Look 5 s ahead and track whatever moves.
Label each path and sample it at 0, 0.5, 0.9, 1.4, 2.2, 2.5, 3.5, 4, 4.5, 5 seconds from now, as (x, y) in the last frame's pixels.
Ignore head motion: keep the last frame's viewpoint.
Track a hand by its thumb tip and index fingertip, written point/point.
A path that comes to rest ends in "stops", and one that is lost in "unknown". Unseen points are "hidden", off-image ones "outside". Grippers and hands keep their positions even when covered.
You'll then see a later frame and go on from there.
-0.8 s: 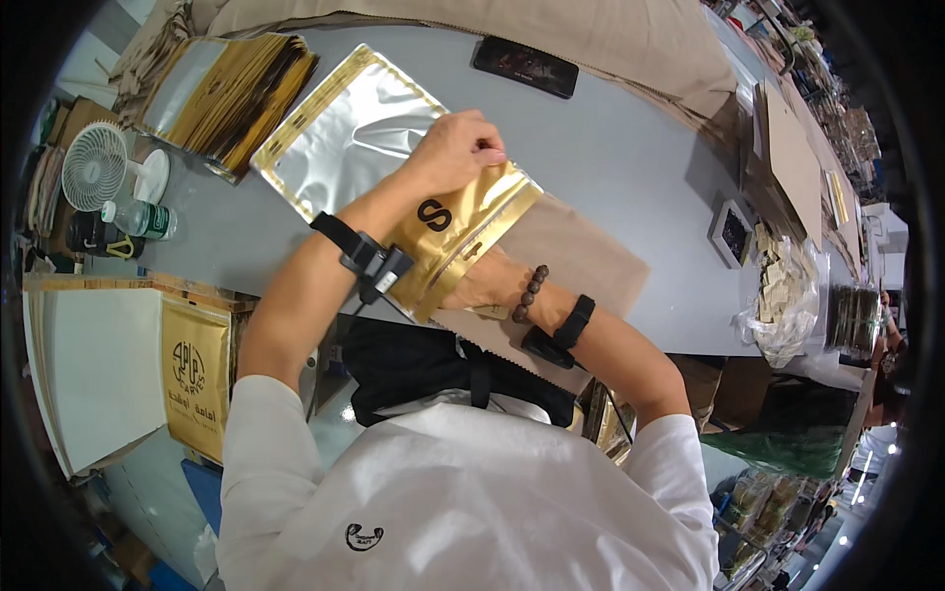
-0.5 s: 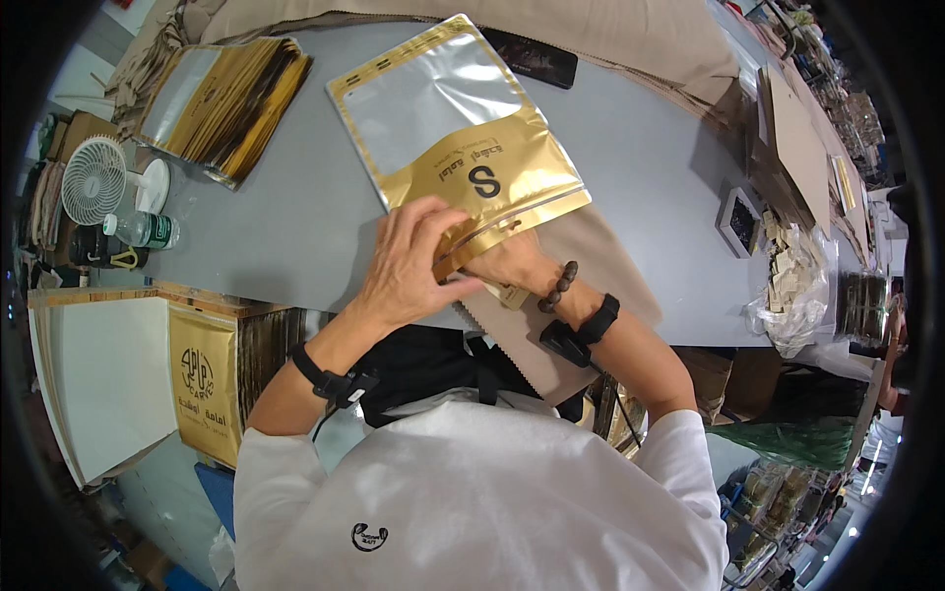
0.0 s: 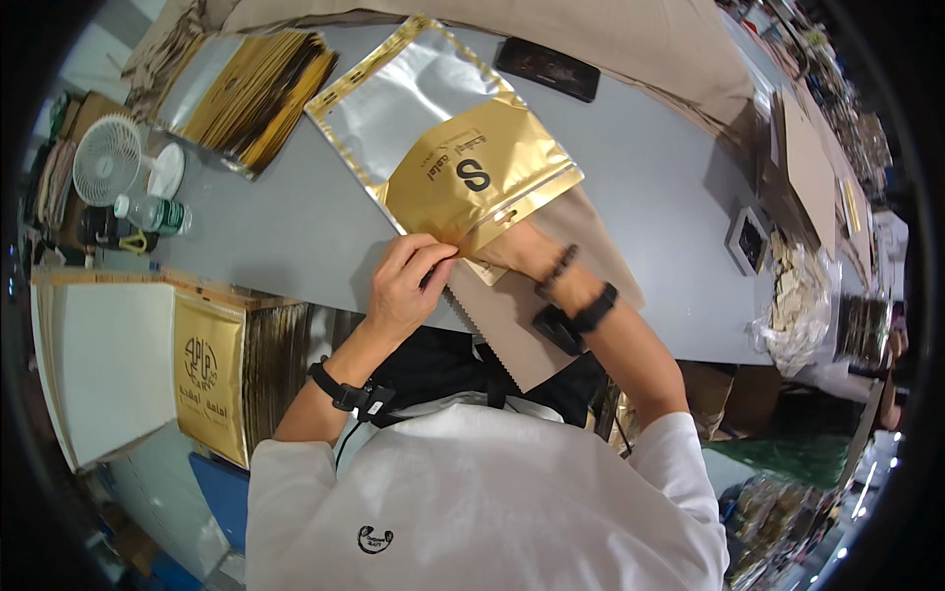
gold zip pouch with clear window: (440, 136) (439, 141) (440, 147) (443, 129) (472, 203) (452, 240) (416, 232) (443, 225) (363, 273) (210, 363)
folded beige scarf with tag: (539, 281) (524, 281) (540, 284) (512, 272) (470, 196) (454, 228) (424, 216) (446, 204) hidden hidden
left hand: (449, 260)/(450, 250) (464, 263)/(456, 252) (451, 260)/(448, 247) (479, 297)/(476, 265) (495, 336)/(485, 314) (454, 378)/(449, 371) (436, 345)/(437, 340) (395, 338)/(407, 337) (339, 306)/(376, 302) (232, 396)/(235, 388)
right hand: (454, 229)/(451, 207) (486, 207)/(493, 184) (554, 356)/(534, 324) (558, 320)/(524, 288) (487, 305)/(483, 286) (552, 339)/(564, 342) (465, 354)/(483, 375) (552, 280)/(545, 278) (444, 424)/(424, 397) (522, 331)/(515, 320)

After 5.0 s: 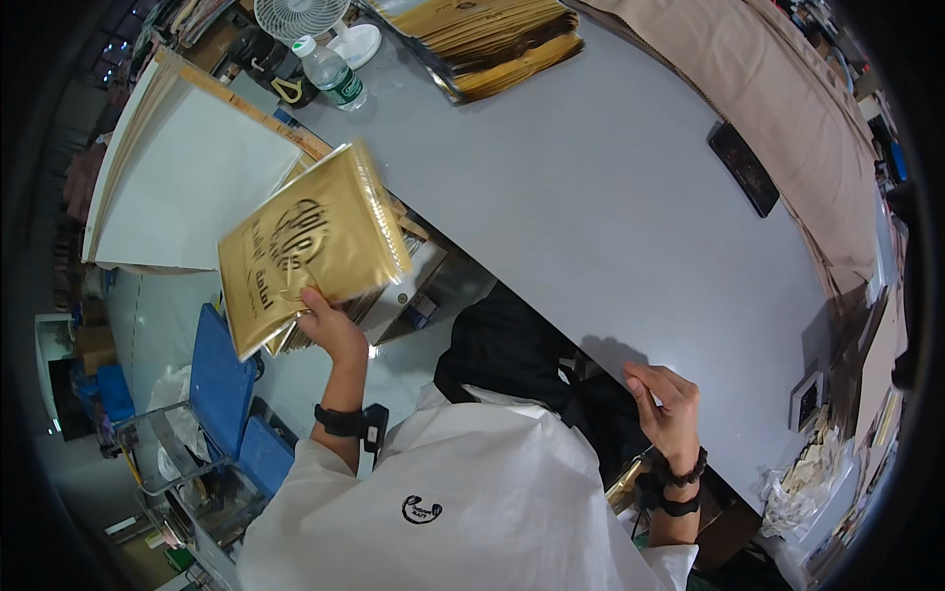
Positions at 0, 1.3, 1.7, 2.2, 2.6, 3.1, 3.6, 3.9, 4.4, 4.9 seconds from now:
gold zip pouch with clear window: (310, 244) (311, 215) stops
large beige fabric sheet: (783, 111) (784, 113) (815, 122) (802, 116) (818, 124) (838, 128) (829, 114) (826, 143) (809, 83) (773, 83)
left hand: (307, 285)/(313, 279) (637, 138)/(634, 151) (768, 171)/(762, 166) (767, 123)/(752, 112) (784, 143)/(769, 128) (736, 16)/(731, 33) outside outside outside outside
right hand: (629, 378)/(630, 366) (799, 211)/(796, 213) (829, 209)/(828, 214) (809, 198)/(820, 191) (816, 202)/(830, 173) (860, 262)/(872, 248) (876, 367)/(879, 362) (862, 359)/(869, 350) (856, 453)/(856, 445) (855, 476)/(855, 466)

